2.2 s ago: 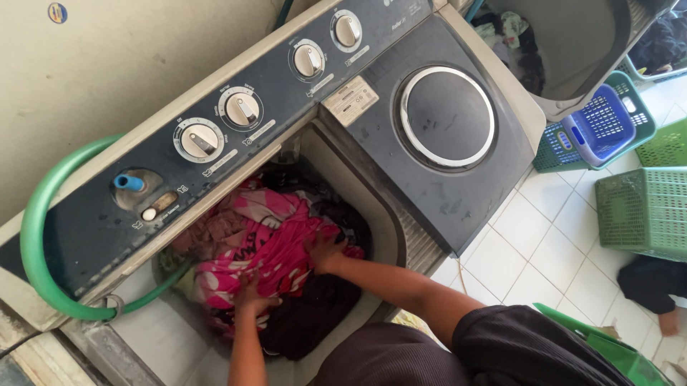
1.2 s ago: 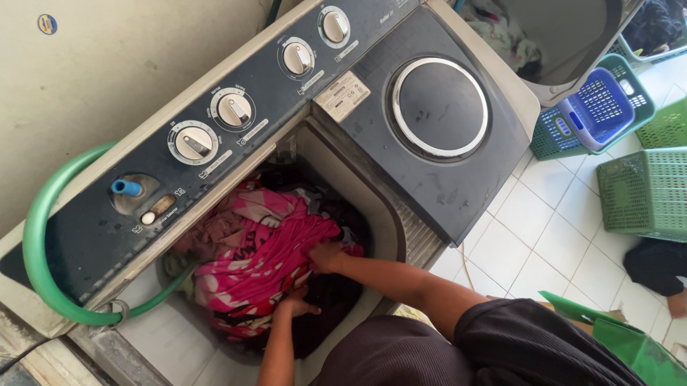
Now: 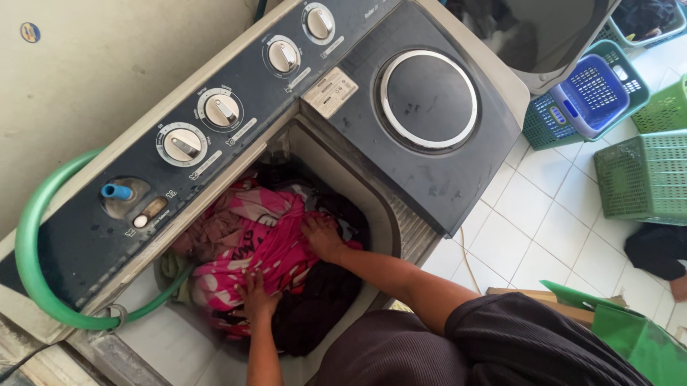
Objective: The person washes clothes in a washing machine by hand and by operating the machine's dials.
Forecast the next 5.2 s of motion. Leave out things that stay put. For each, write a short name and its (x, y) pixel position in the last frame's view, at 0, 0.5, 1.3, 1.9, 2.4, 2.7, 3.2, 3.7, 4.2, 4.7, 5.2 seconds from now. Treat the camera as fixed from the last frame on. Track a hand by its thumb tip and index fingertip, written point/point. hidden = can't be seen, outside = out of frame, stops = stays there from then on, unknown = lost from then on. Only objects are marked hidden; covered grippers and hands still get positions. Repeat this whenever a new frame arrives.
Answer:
left hand: (284, 293)/(258, 267) (283, 288)/(255, 264) (282, 291)/(256, 261) (319, 303)/(284, 266) (321, 307)/(282, 270) (310, 297)/(282, 266) (286, 296)/(256, 269) (286, 294)/(256, 267) (287, 292)/(256, 268) (293, 277)/(265, 256) (305, 281)/(267, 265)
right hand: (311, 245)/(302, 223) (321, 249)/(308, 230) (310, 266)/(296, 243) (320, 272)/(299, 244) (312, 245)/(308, 217) (320, 251)/(323, 219) (318, 249)/(341, 243) (311, 244)/(323, 206) (311, 247)/(327, 227) (313, 247)/(300, 216) (321, 257)/(305, 225)

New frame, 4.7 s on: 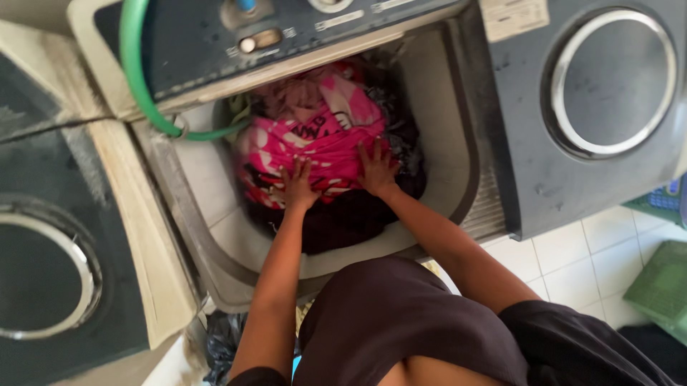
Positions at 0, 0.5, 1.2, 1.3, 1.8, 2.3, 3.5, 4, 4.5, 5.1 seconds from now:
bundle of pink and dark clothes: (320, 145) (316, 155) (318, 148) (318, 149) (329, 155) (329, 155) (329, 155) (329, 155) (313, 147) (320, 143)
white wash timer dial: (331, 2) (331, 2) (331, 2) (331, 2) (331, 2) outside outside hidden hidden hidden
left hand: (323, 194)/(308, 162) (337, 204)/(308, 171) (335, 223)/(307, 172) (335, 216)/(307, 172) (334, 42)/(316, 20) outside outside (288, 87)/(279, 70) (327, 192)/(297, 161) (324, 202)/(302, 178)
right hand: (357, 179)/(362, 142) (357, 191)/(359, 154) (360, 218)/(351, 168) (362, 218)/(352, 168) (358, 114)/(358, 94) (358, 10)/outside (344, 16)/outside (356, 83)/(347, 66) (364, 177)/(358, 154) (364, 154)/(358, 137)

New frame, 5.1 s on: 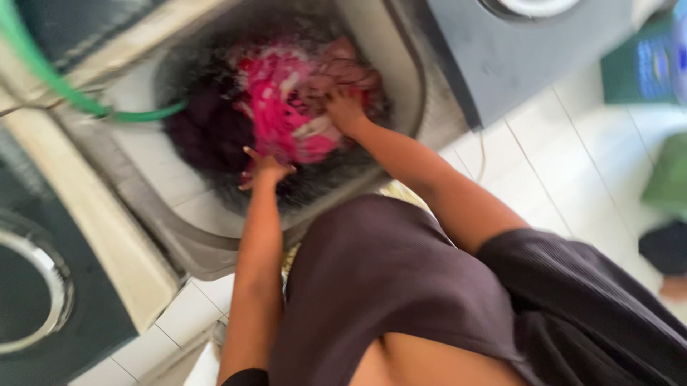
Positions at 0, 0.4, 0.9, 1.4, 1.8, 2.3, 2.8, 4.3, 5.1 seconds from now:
bundle of pink and dark clothes: (281, 107) (280, 113) (266, 107) (275, 96) (271, 107) (271, 91) (291, 91) (291, 94) (289, 134)
left hand: (297, 170)/(270, 148) (303, 167)/(279, 138) (303, 168)/(279, 142) (307, 162)/(287, 140) (313, 164)/(298, 137) (318, 159)/(299, 126) (326, 169)/(310, 141) (317, 167)/(292, 154) (333, 180)/(316, 147)
right hand: (332, 112)/(322, 95) (321, 120)/(311, 102) (327, 126)/(312, 108) (334, 132)/(324, 117) (319, 112)/(306, 94) (335, 127)/(327, 113) (340, 106)/(339, 93) (345, 142)/(331, 113) (343, 111)/(336, 79)

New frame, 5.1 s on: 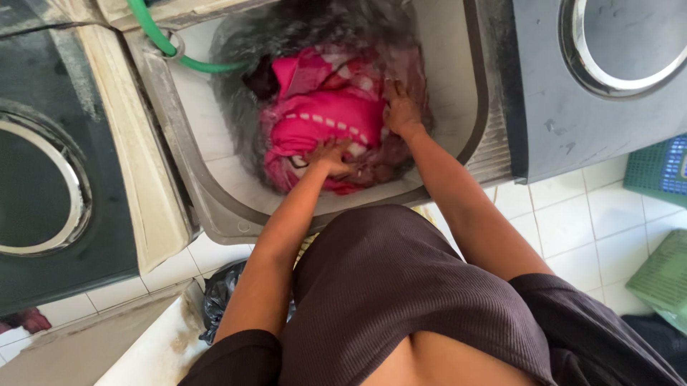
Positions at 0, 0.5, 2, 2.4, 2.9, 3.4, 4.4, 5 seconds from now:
bundle of pink and dark clothes: (327, 118) (313, 109) (322, 92) (327, 84) (330, 79) (328, 95) (337, 82) (316, 85)
left hand: (358, 176)/(349, 139) (346, 151)/(327, 131) (355, 175)/(351, 135) (358, 146)/(355, 102) (349, 149)/(349, 113) (353, 167)/(360, 130) (349, 145)/(351, 113) (357, 166)/(357, 125)
right hand: (386, 111)/(390, 79) (383, 171)/(373, 147) (376, 127)/(371, 104) (384, 129)/(376, 107) (380, 136)/(373, 109) (382, 132)/(376, 97) (383, 128)/(379, 97) (380, 139)/(373, 115)

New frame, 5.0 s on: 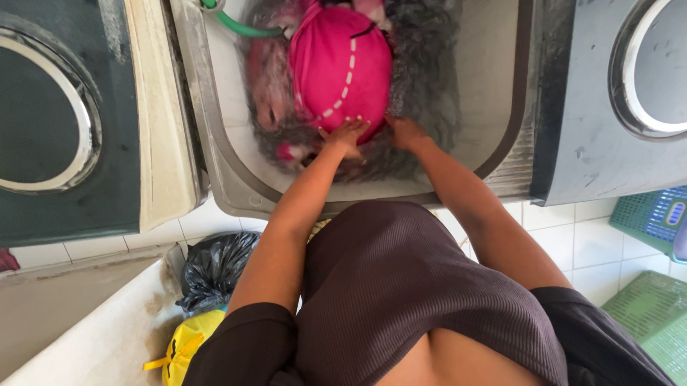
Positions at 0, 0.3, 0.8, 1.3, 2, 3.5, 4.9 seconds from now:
bundle of pink and dark clothes: (333, 73) (333, 83) (343, 103) (361, 96) (361, 96) (329, 70) (342, 66)
left hand: (364, 163)/(368, 121) (369, 133)/(369, 88) (365, 157)/(361, 115) (359, 156)/(360, 103) (371, 163)/(374, 117) (375, 140)/(371, 89) (359, 167)/(348, 134)
right hand: (388, 138)/(385, 113) (395, 133)/(392, 104) (391, 131)/(387, 94) (395, 125)/(384, 88) (405, 132)/(392, 94) (389, 122)/(383, 104) (395, 114)/(390, 76)

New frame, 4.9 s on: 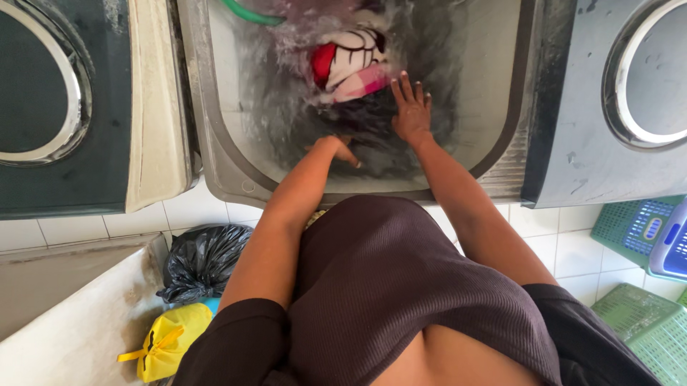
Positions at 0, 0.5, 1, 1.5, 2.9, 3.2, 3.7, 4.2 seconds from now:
bundle of pink and dark clothes: (348, 66) (353, 78) (355, 89) (345, 95) (340, 86) (352, 95) (370, 79) (365, 67)
left hand: (359, 168)/(349, 135) (368, 154)/(358, 110) (356, 140)/(347, 109) (352, 156)/(341, 147) (360, 141)/(367, 118) (363, 146)/(371, 118) (358, 161)/(360, 123) (357, 154)/(363, 117)
right hand: (397, 118)/(394, 80) (395, 126)/(391, 89) (380, 135)/(364, 124) (387, 113)/(380, 84) (393, 127)/(377, 101) (393, 126)/(375, 106) (393, 130)/(377, 111) (403, 142)/(399, 129)

